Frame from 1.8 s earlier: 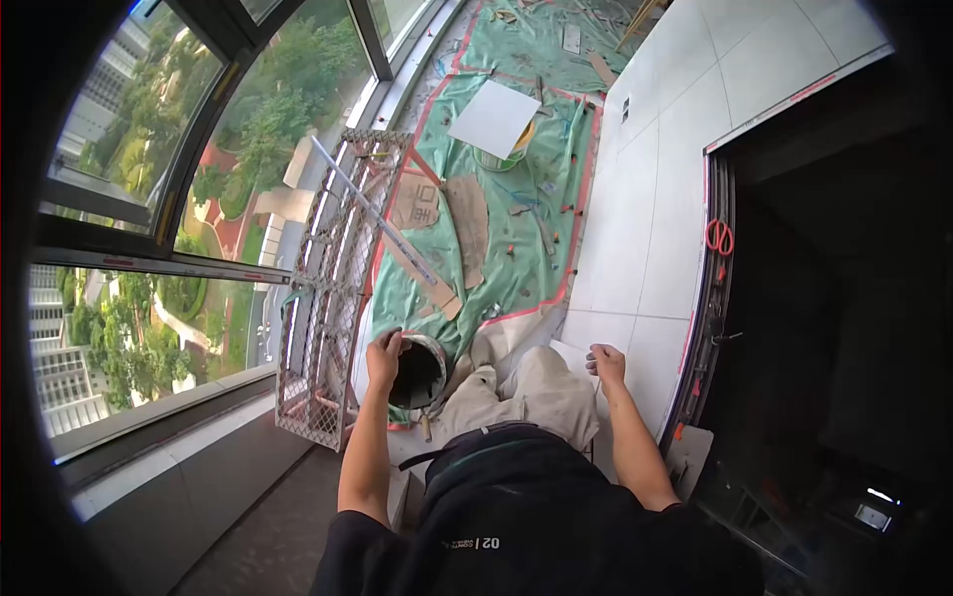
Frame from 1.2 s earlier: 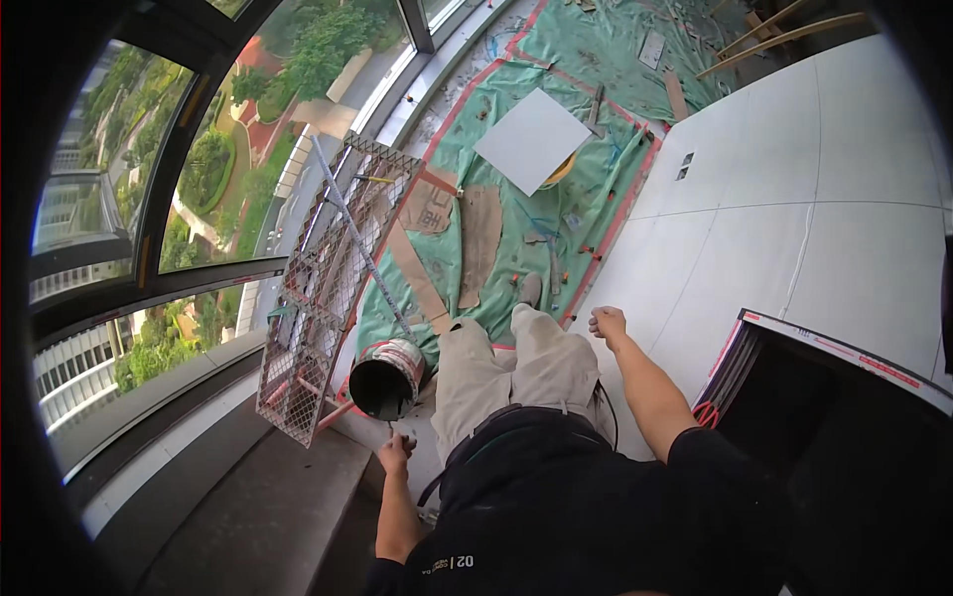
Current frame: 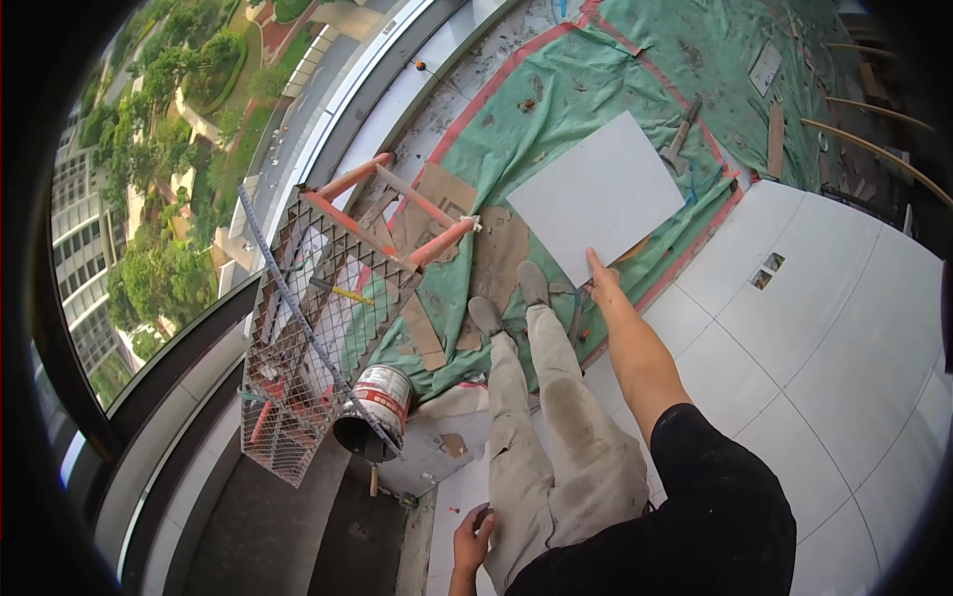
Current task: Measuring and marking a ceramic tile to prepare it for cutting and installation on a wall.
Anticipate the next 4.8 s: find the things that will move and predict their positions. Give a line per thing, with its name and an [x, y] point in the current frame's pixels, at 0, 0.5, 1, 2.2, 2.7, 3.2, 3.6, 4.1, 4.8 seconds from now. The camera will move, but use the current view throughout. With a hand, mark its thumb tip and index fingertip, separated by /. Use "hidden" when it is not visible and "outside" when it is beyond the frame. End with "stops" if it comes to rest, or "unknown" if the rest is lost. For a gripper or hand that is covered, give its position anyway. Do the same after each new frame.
white ceramic tile: [596, 198] [632, 165] [506, 423] [307, 576] outside outside outside outside outside
small dark marker: [481, 519] [463, 511] [437, 478] hidden hidden hidden hidden hidden hidden
left hand: [489, 513]/[486, 503] [466, 507]/[463, 495] [436, 490]/[439, 457] outside outside outside outside/[377, 594] outside outside
right hand: [587, 245]/[593, 255] [669, 166]/[669, 170] [615, 459]/[640, 460] [335, 551]/[336, 533] [280, 564]/[262, 538] outside outside outside outside

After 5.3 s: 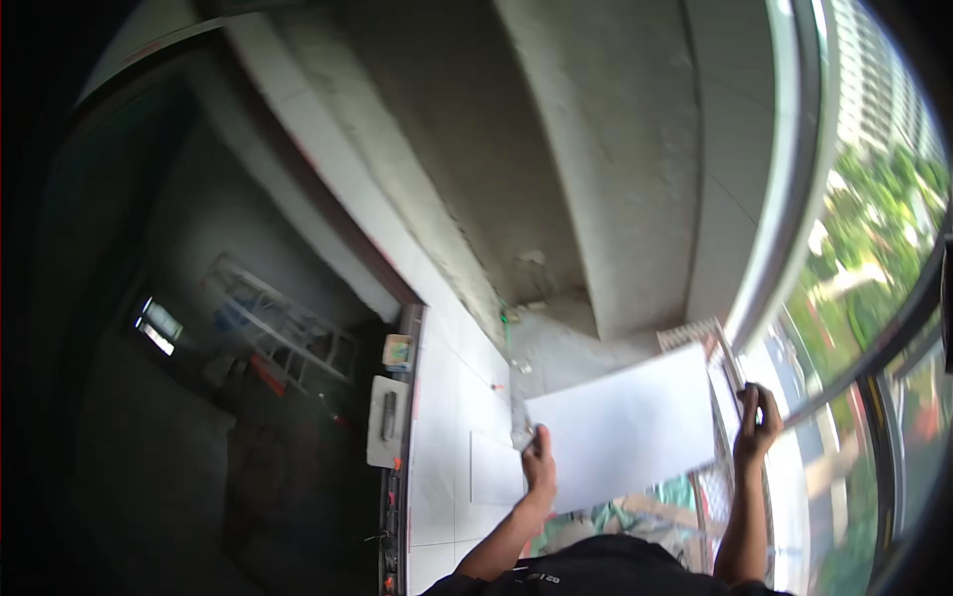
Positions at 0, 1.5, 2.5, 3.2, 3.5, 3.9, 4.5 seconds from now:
white ceramic tile: [622, 429] [710, 413] [716, 405] stops
measuring tape strip: [739, 528] [739, 528] [715, 523] [771, 493] [692, 556] [601, 593] outside
left hand: [539, 424]/[549, 432] [662, 417]/[670, 427] [609, 488]/[603, 492] [696, 521]/[694, 515] [637, 527]/[629, 513] [560, 564]/[556, 555] [599, 588]/[598, 582]
right hand: [754, 389]/[748, 385] [691, 539]/[683, 544] [694, 530]/[684, 533] [642, 513]/[647, 512] [624, 570]/[621, 570] outside outside

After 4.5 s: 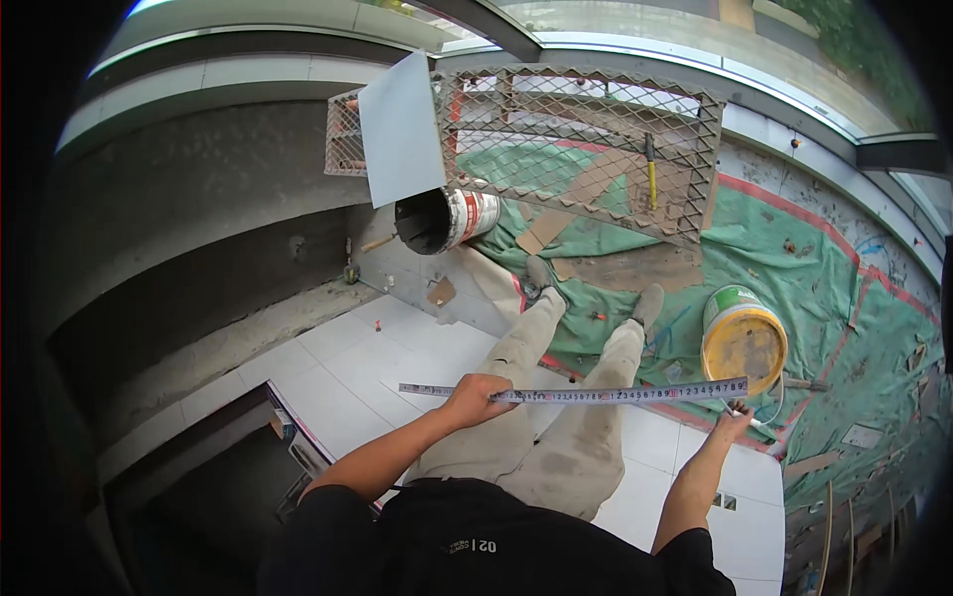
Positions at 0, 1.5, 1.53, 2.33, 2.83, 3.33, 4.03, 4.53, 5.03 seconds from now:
measuring tape strip: [573, 395] [295, 374] [299, 377] [351, 362] [327, 354] [282, 359] [218, 365] [168, 370] [169, 380]
bucket with yellow lid: [743, 344] [344, 338] [343, 338] [355, 261] [347, 275] [347, 275] hidden hidden hidden
left hand: [515, 403]/[505, 399] [322, 410]/[330, 409] [323, 413]/[332, 413] [347, 399]/[353, 397] [332, 389]/[338, 388] [309, 386]/[315, 382] [247, 376]/[252, 369] [195, 387]/[201, 384] [218, 445]/[220, 445]
right hand: [756, 403]/[747, 408] [360, 307]/[364, 310] [359, 306]/[363, 309] [378, 265]/[383, 257] [375, 335]/[384, 334] [297, 265]/[301, 262] [245, 321]/[251, 319] [181, 382]/[183, 386] [173, 369]/[174, 365]

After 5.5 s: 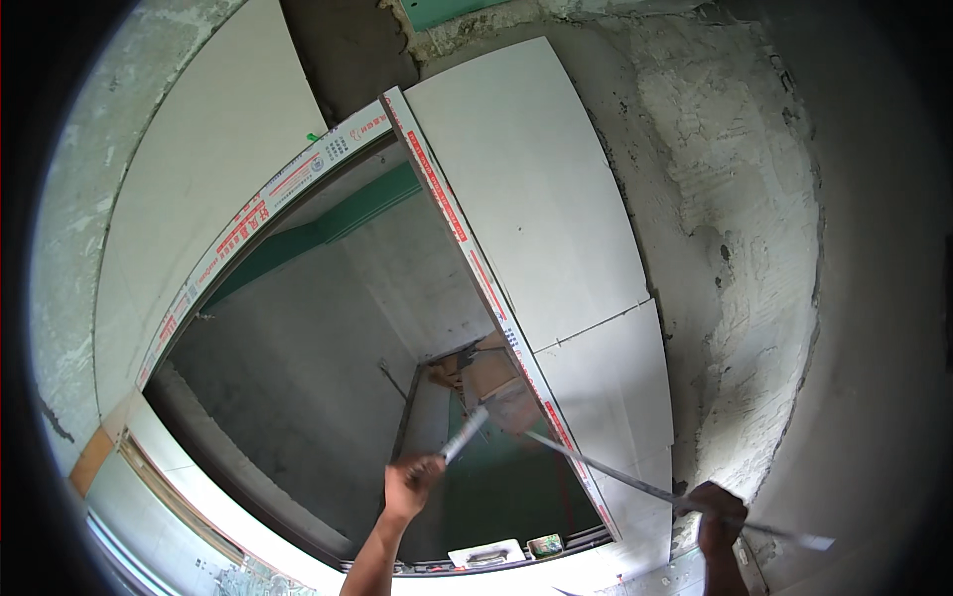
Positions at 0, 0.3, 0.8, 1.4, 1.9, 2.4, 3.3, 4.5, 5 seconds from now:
measuring tape strip: [610, 472] [561, 298] [586, 159] [586, 171] [587, 184] [587, 183] [640, 61] [606, 105] [596, 97]
left hand: [443, 466]/[442, 464] [416, 240]/[414, 246] [396, 65]/[391, 75] [404, 74]/[397, 83] [402, 74]/[394, 86] [404, 76]/[397, 87] [360, 76]/[360, 69] [346, 107]/[347, 104] [347, 106]/[348, 101]
right hand: [708, 513]/[689, 502] [664, 467]/[651, 426] [685, 271]/[658, 224] [680, 283]/[663, 236] [677, 295]/[665, 251] [673, 293]/[663, 251] [769, 151]/[744, 129] [718, 195]/[700, 167] [722, 201]/[703, 175]

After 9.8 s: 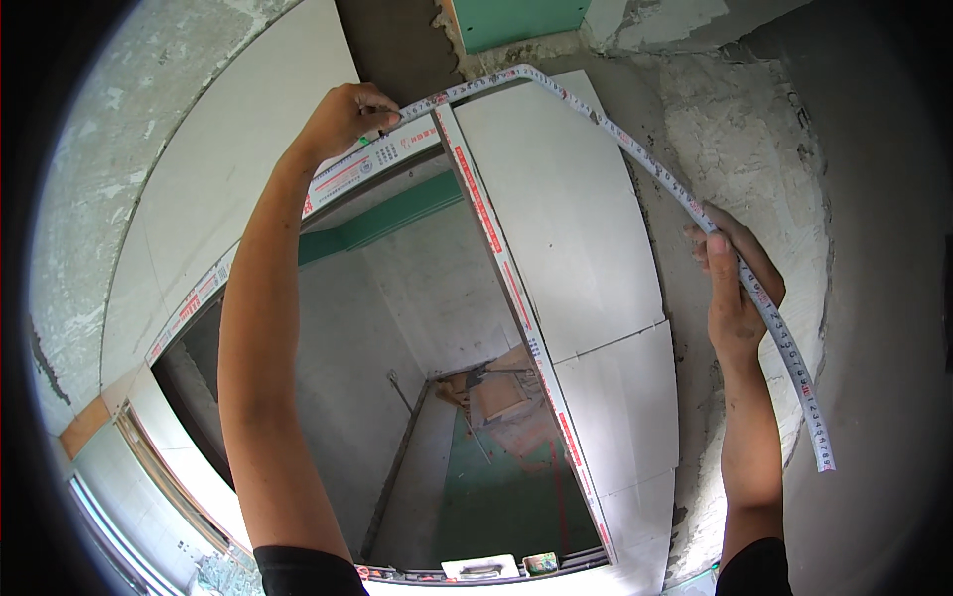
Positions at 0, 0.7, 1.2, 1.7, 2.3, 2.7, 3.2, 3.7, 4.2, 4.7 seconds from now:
measuring tape strip: [625, 142] [619, 142] [565, 314] [579, 595] outside outside outside outside outside outside
left hand: [395, 121]/[396, 118] [398, 118]/[400, 114] [360, 330]/[356, 328] outside outside outside outside outside outside outside
right hand: [717, 235]/[703, 210] [711, 237]/[699, 214] [798, 395]/[774, 389] [683, 556]/[675, 568] outside/[669, 594] outside [651, 590]/[652, 593] [666, 587]/[669, 590] outside outside

